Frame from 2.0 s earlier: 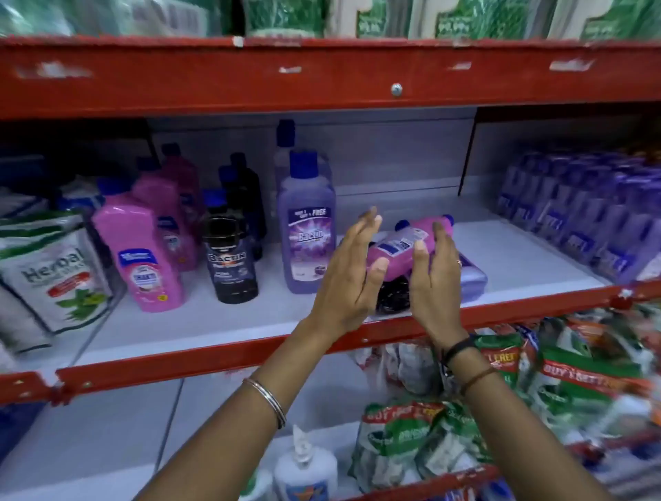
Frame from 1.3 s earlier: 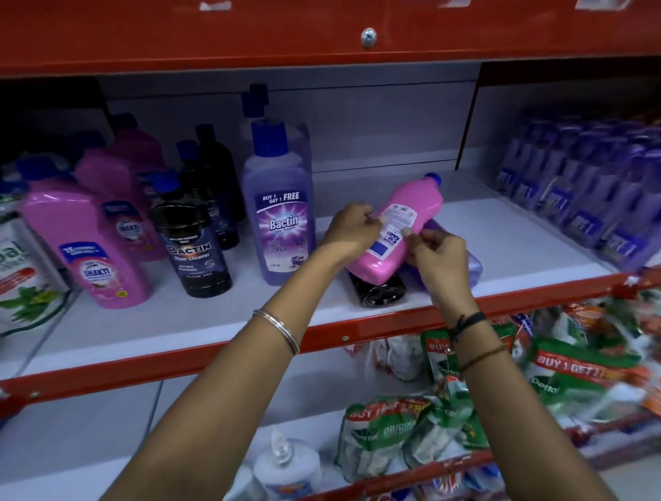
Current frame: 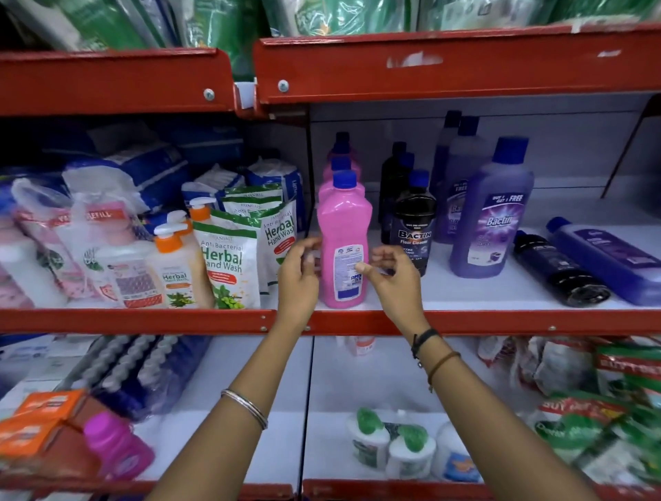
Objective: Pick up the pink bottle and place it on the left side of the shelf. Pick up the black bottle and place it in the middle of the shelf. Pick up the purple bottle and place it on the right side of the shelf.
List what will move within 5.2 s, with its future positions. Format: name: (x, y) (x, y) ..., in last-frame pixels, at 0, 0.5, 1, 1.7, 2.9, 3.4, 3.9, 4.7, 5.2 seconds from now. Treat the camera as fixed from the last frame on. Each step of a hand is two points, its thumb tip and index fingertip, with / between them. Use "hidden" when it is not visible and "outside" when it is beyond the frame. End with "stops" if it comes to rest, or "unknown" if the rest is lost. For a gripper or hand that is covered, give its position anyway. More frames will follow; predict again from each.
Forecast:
black Bactin bottle with blue cap: (558, 270) (558, 270) (558, 270) (557, 268) (427, 249) (432, 251) (422, 249) stops
purple Bactin bottle with blue cap: (613, 260) (613, 260) (613, 260) (613, 260) (613, 260) (613, 260) (613, 260) (608, 264) (608, 234)
left hand: (313, 254)/(323, 240) (329, 263)/(326, 244) (339, 264)/(326, 246) (541, 265)/(526, 264) (404, 266)/(406, 243) (423, 273)/(411, 244) (418, 274)/(400, 250) (613, 249)/(586, 264) (631, 250)/(597, 226)
right hand: (359, 262)/(372, 252) (346, 272)/(357, 251) (381, 262)/(386, 247) (577, 258)/(579, 265) (433, 267)/(442, 242) (429, 268)/(424, 258) (435, 269)/(435, 257) (642, 249)/(638, 260) (638, 248)/(636, 236)

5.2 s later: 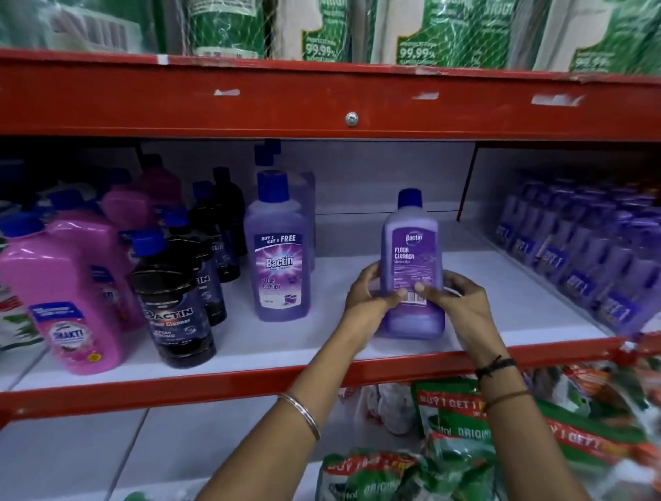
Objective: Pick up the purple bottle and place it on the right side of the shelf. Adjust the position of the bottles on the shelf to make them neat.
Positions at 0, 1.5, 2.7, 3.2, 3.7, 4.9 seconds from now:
pink Shakti bottle with blue cap: (60, 297) (60, 297) (60, 297) (60, 297) (60, 297) (38, 313)
black Bactin bottle with blue cap: (170, 302) (170, 302) (170, 302) (170, 302) (162, 316) (113, 329)
purple Bactin bottle with blue cap: (412, 269) (284, 281) (279, 289) stops
left hand: (408, 291)/(389, 263) (295, 339)/(264, 291) (223, 333)/(235, 282) (70, 337)/(107, 284) (23, 363)/(99, 300) outside/(1, 306)
right hand: (415, 288)/(423, 274) (279, 316)/(292, 294) (333, 315)/(313, 293) (168, 339)/(186, 301) (191, 329)/(191, 304) (33, 337)/(47, 308)

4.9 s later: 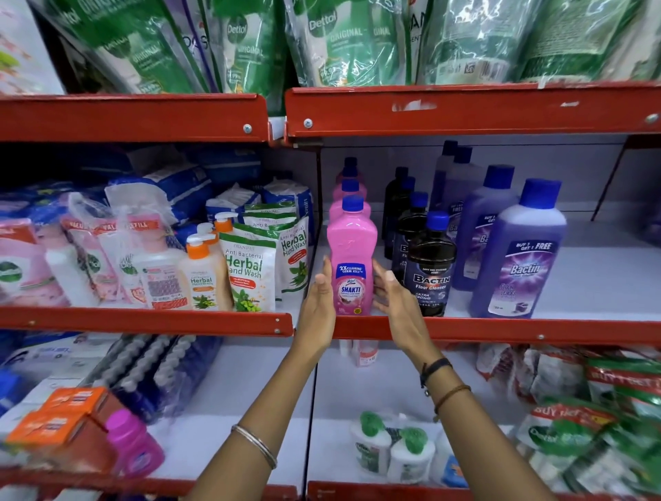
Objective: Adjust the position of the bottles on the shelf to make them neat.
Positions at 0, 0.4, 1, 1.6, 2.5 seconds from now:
left hand: (322, 273)/(330, 253) (324, 287)/(328, 262) (331, 292)/(324, 271) (423, 288)/(401, 275) (506, 276)/(488, 261)
right hand: (384, 268)/(370, 254) (383, 284)/(371, 269) (401, 289)/(385, 280) (456, 285)/(431, 285) (558, 281)/(538, 262)

